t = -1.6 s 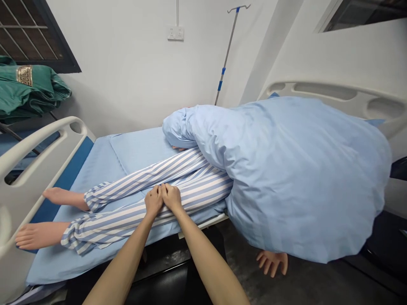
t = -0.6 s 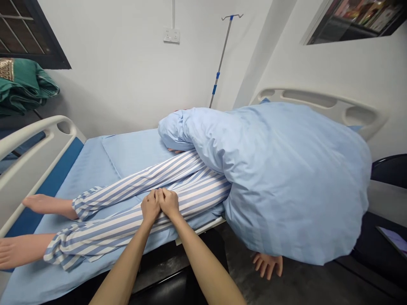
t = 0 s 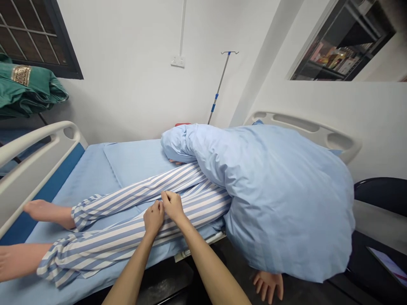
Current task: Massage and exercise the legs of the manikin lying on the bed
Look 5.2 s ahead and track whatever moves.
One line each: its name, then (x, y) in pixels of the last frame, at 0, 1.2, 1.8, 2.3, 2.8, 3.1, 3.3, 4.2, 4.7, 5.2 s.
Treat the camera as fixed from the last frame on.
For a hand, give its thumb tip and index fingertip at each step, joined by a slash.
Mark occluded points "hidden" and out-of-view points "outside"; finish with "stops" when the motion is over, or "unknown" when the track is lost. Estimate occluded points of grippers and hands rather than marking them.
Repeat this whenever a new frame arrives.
left hand: (161, 204)/(162, 208) (173, 199)/(176, 204) (176, 200)/(177, 204) (166, 204)/(167, 211) (87, 229)/(88, 234) (88, 228)/(89, 232) (87, 228)/(90, 230) (67, 241)/(69, 251) (17, 241)/(10, 245) (37, 239)/(56, 239)
right hand: (164, 193)/(165, 205) (179, 192)/(179, 202) (184, 194)/(189, 202) (183, 200)/(188, 207) (182, 201)/(187, 207) (168, 202)/(174, 209) (111, 216)/(120, 224) (84, 226)/(84, 239) (83, 227)/(84, 241) (86, 224)/(86, 239)

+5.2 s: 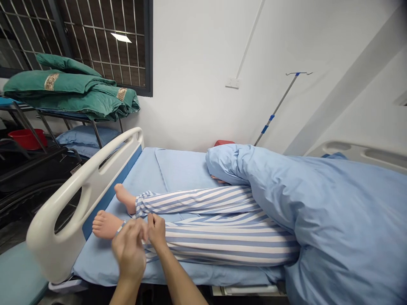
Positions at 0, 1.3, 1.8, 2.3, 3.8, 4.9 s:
left hand: (124, 213)/(131, 217) (150, 223)/(151, 219) (156, 204)/(156, 213) unknown
right hand: (151, 214)/(150, 227) (157, 215)/(154, 226) (163, 211)/(155, 220) (162, 212)/(156, 221) (172, 207)/(165, 217) (172, 212)/(167, 219)

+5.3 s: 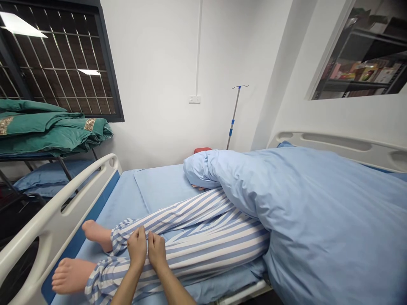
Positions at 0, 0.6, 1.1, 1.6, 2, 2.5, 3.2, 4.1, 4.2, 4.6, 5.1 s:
left hand: (142, 227)/(144, 237) (150, 236)/(151, 244) (152, 238)/(154, 243) (155, 238)/(157, 244) (157, 226)/(158, 236) (158, 233)/(161, 241) (164, 234)/(164, 243) (169, 234)/(170, 241) (169, 233)/(171, 240) (169, 233)/(171, 242) (175, 230)/(176, 239)
right hand: (152, 231)/(146, 243) (153, 233)/(148, 242) (154, 229)/(152, 242) (159, 233)/(155, 244) (162, 230)/(156, 240) (161, 232)/(158, 242) (169, 229)/(164, 240) (137, 235)/(135, 249) (87, 253)/(94, 268) (151, 220)/(156, 237) (182, 226)/(178, 238)

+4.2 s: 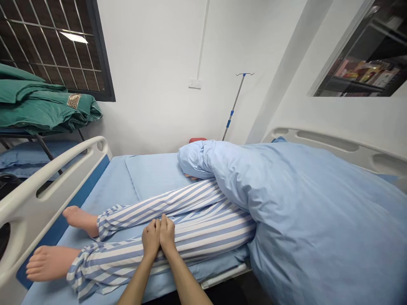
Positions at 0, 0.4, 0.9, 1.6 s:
left hand: (158, 221)/(160, 228) (159, 222)/(161, 230) (165, 219)/(165, 228) (168, 219)/(171, 227)
right hand: (64, 244)/(73, 259) (140, 211)/(144, 228) (173, 215)/(168, 226) (172, 214)/(171, 225)

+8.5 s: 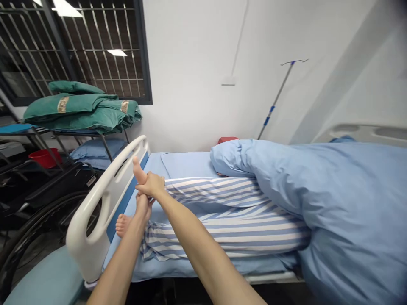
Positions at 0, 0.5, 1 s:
manikin's right leg in striped pajamas: (200, 191) (226, 149) (212, 143)
right hand: (137, 185)/(147, 179) (214, 75)/(207, 90) (190, 94)/(191, 102)

